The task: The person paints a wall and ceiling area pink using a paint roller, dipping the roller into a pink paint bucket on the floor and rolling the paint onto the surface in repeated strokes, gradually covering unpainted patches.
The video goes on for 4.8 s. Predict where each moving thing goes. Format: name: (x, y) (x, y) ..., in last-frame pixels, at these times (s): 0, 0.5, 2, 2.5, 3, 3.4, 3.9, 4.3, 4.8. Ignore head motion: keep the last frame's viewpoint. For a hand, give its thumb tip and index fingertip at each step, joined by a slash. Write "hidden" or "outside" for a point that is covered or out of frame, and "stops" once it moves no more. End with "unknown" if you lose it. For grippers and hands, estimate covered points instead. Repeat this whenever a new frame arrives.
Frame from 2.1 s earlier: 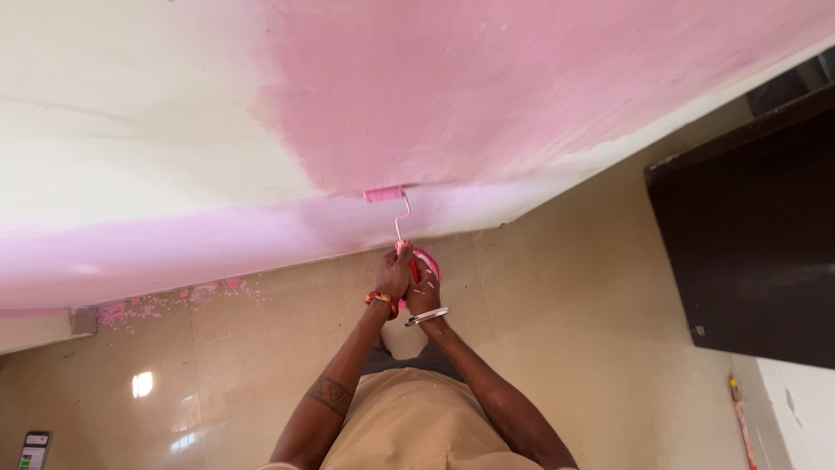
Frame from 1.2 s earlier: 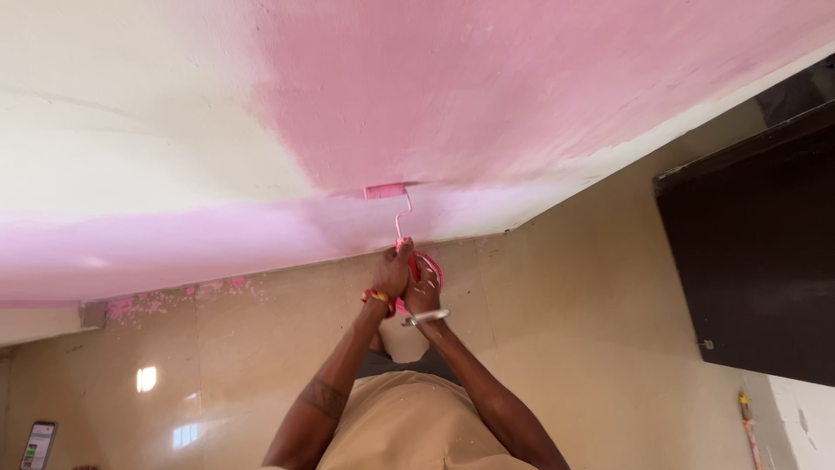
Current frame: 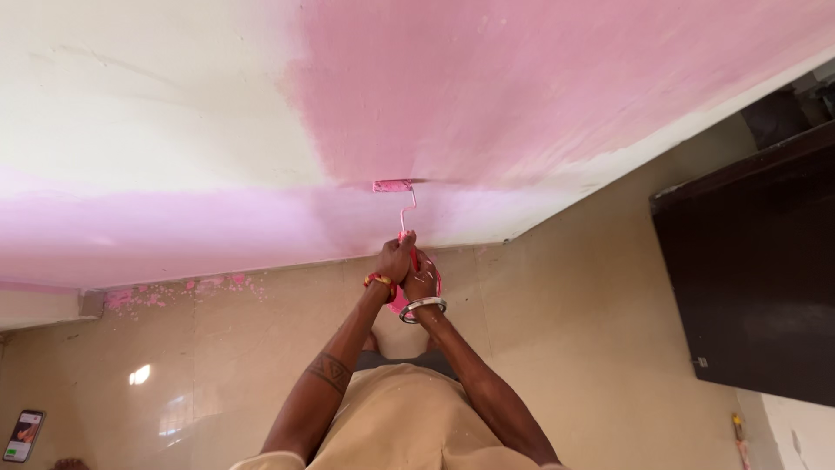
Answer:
small pink paint roller with red handle: (403, 214) (413, 204) (424, 209) (432, 196) (422, 193) (410, 218) (397, 223) (389, 230) (378, 229)
left hand: (420, 224)/(419, 244) (426, 221)/(426, 236) (430, 236)/(427, 250) (433, 230)/(429, 245) (427, 231)/(426, 243) (419, 239)/(418, 250) (410, 238)/(412, 258) (401, 238)/(409, 259) (390, 239)/(395, 257)
right hand: (406, 252)/(410, 242) (415, 248)/(417, 235) (424, 259)/(430, 241) (421, 259)/(418, 248) (420, 255)/(428, 233) (412, 261)/(414, 245) (396, 269)/(397, 247) (391, 271)/(393, 250) (387, 269)/(388, 250)

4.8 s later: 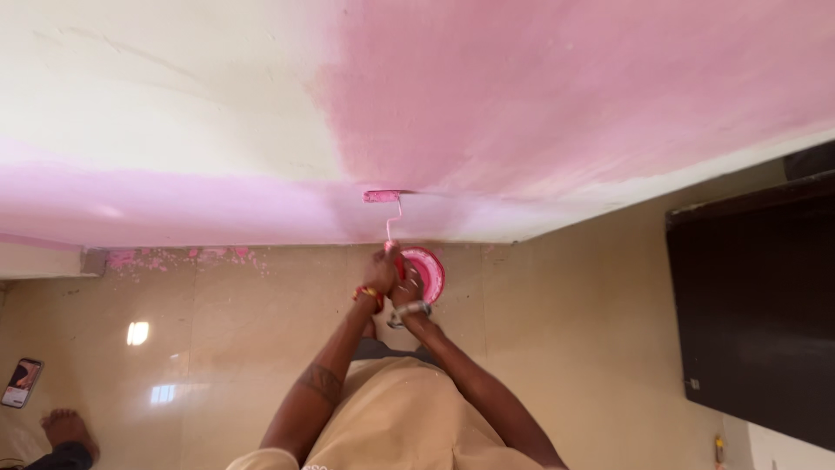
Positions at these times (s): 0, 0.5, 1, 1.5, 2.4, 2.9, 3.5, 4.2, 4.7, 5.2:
small pink paint roller with red handle: (390, 223) (383, 219) (377, 210) (392, 197) (440, 312) (408, 298) (393, 292) (404, 305) (409, 283) (482, 212)
left hand: (401, 236)/(404, 253) (387, 236)/(389, 253) (378, 239)/(377, 252) (392, 240)/(391, 249) (362, 301)/(357, 314) (298, 388)/(290, 392) (268, 429)/(249, 436) (269, 439)/(248, 447) (323, 413)/(302, 418) (442, 311)/(443, 314)
right hand: (395, 264)/(398, 245) (376, 258)/(382, 238) (368, 261)/(371, 243) (379, 255)/(385, 238) (428, 323)/(439, 333) (404, 308)/(417, 305) (386, 302)/(402, 297) (402, 327)/(416, 318) (415, 305)/(412, 300) (489, 280)/(486, 264)

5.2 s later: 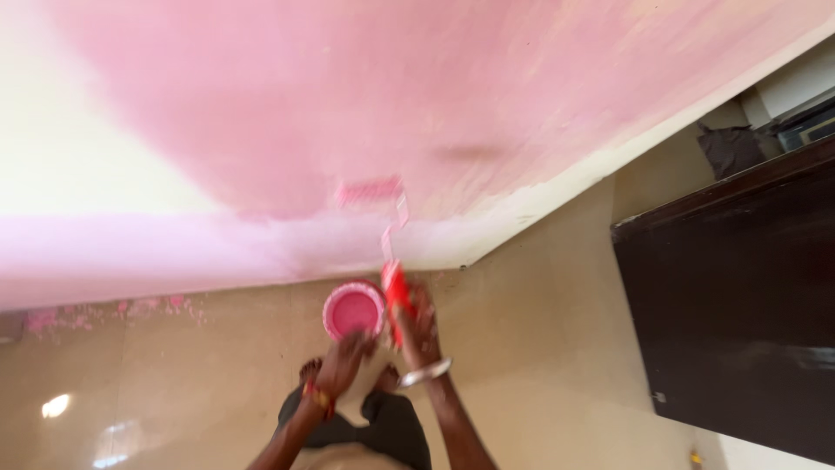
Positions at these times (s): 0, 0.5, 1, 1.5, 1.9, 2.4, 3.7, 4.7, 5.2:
small pink paint roller with red handle: (388, 235) (484, 91) (453, 163) (422, 186) (524, 78) (464, 176) (436, 216) (405, 225) (438, 176)
left hand: (365, 343)/(370, 347) (458, 197)/(460, 186) (451, 228)/(447, 228) (436, 234)/(431, 229) (499, 184)/(487, 168) (469, 231)/(455, 214) (448, 252)/(442, 255) (416, 256)/(412, 258) (437, 233)/(431, 227)
right hand: (398, 305)/(398, 289) (462, 182)/(447, 178) (444, 225)/(434, 227) (425, 240)/(422, 236) (489, 189)/(485, 185) (467, 234)/(452, 232) (442, 259)/(439, 261) (407, 262)/(401, 256) (439, 239)/(431, 239)

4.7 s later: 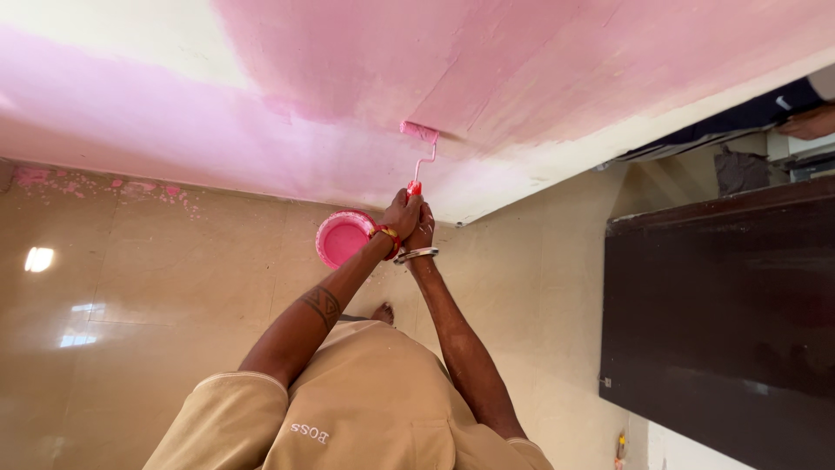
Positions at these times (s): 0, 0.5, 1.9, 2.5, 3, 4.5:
small pink paint roller with red handle: (420, 161) (467, 116) (436, 117) (393, 157) (406, 123) (386, 164)
left hand: (424, 193)/(419, 196) (452, 173)/(446, 168) (418, 178)/(418, 178) (395, 187)/(394, 192) (391, 177)/(391, 178) (391, 188)/(387, 197)
right hand: (415, 197)/(409, 190) (452, 180)/(443, 179) (422, 183)/(412, 181) (388, 191)/(382, 188) (390, 182)/(382, 177) (379, 194)/(374, 197)

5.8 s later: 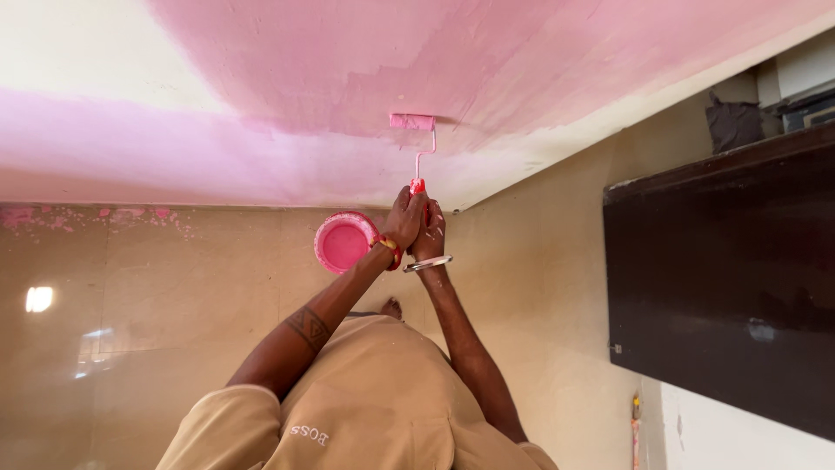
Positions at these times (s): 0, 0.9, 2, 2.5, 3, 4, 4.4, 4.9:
small pink paint roller with red handle: (419, 155) (391, 167) (389, 153) (464, 146) (436, 159) (468, 129) (491, 102) (498, 84)
left hand: (421, 187)/(423, 192) (400, 187)/(400, 193) (392, 185)/(392, 193) (448, 189)/(441, 189) (442, 190)/(433, 189) (469, 164)/(466, 158) (484, 150)/(483, 146) (491, 134)/(488, 124)
right hand: (418, 197)/(412, 204) (393, 195)/(388, 206) (407, 192)/(387, 192) (449, 194)/(439, 192) (426, 198)/(423, 195) (471, 178)/(455, 175) (477, 165)/(470, 161) (486, 150)/(477, 141)

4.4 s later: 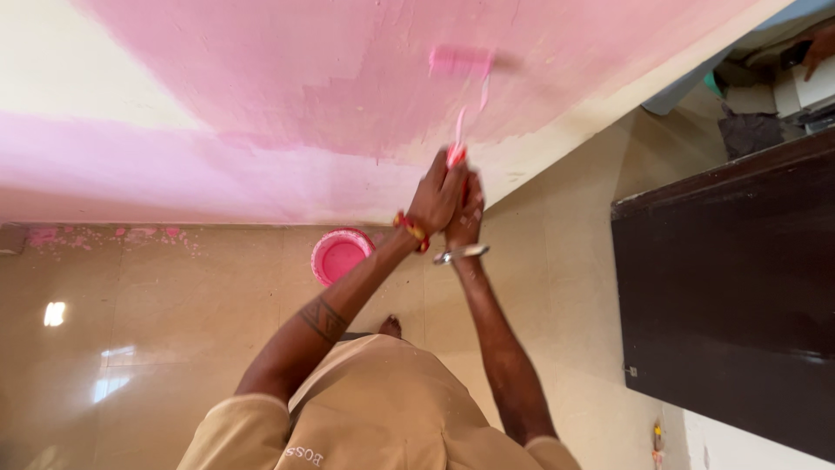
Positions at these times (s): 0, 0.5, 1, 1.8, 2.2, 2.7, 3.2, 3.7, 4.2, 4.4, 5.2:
small pink paint roller with red handle: (463, 114) (468, 96) (489, 1) (459, 54) (459, 37) (460, 21) (419, 91) outside (384, 126) (402, 75) (363, 125)
left hand: (458, 160)/(459, 157) (463, 144)/(463, 135) (466, 97)/(469, 85) (448, 121)/(450, 105) (441, 117)/(446, 101) (441, 105)/(445, 86) (415, 131)/(420, 121) (413, 90)/(419, 86) (388, 145)/(392, 140) (393, 127)/(398, 115) (363, 141)/(369, 145)
right hand: (452, 175)/(448, 173) (460, 161)/(454, 152) (463, 125)/(457, 110) (461, 144)/(446, 127) (449, 134)/(450, 114) (446, 128)/(442, 116) (410, 151)/(415, 143) (410, 121)/(419, 108) (388, 165)/(387, 157) (402, 146)/(399, 132) (362, 167)/(365, 155)

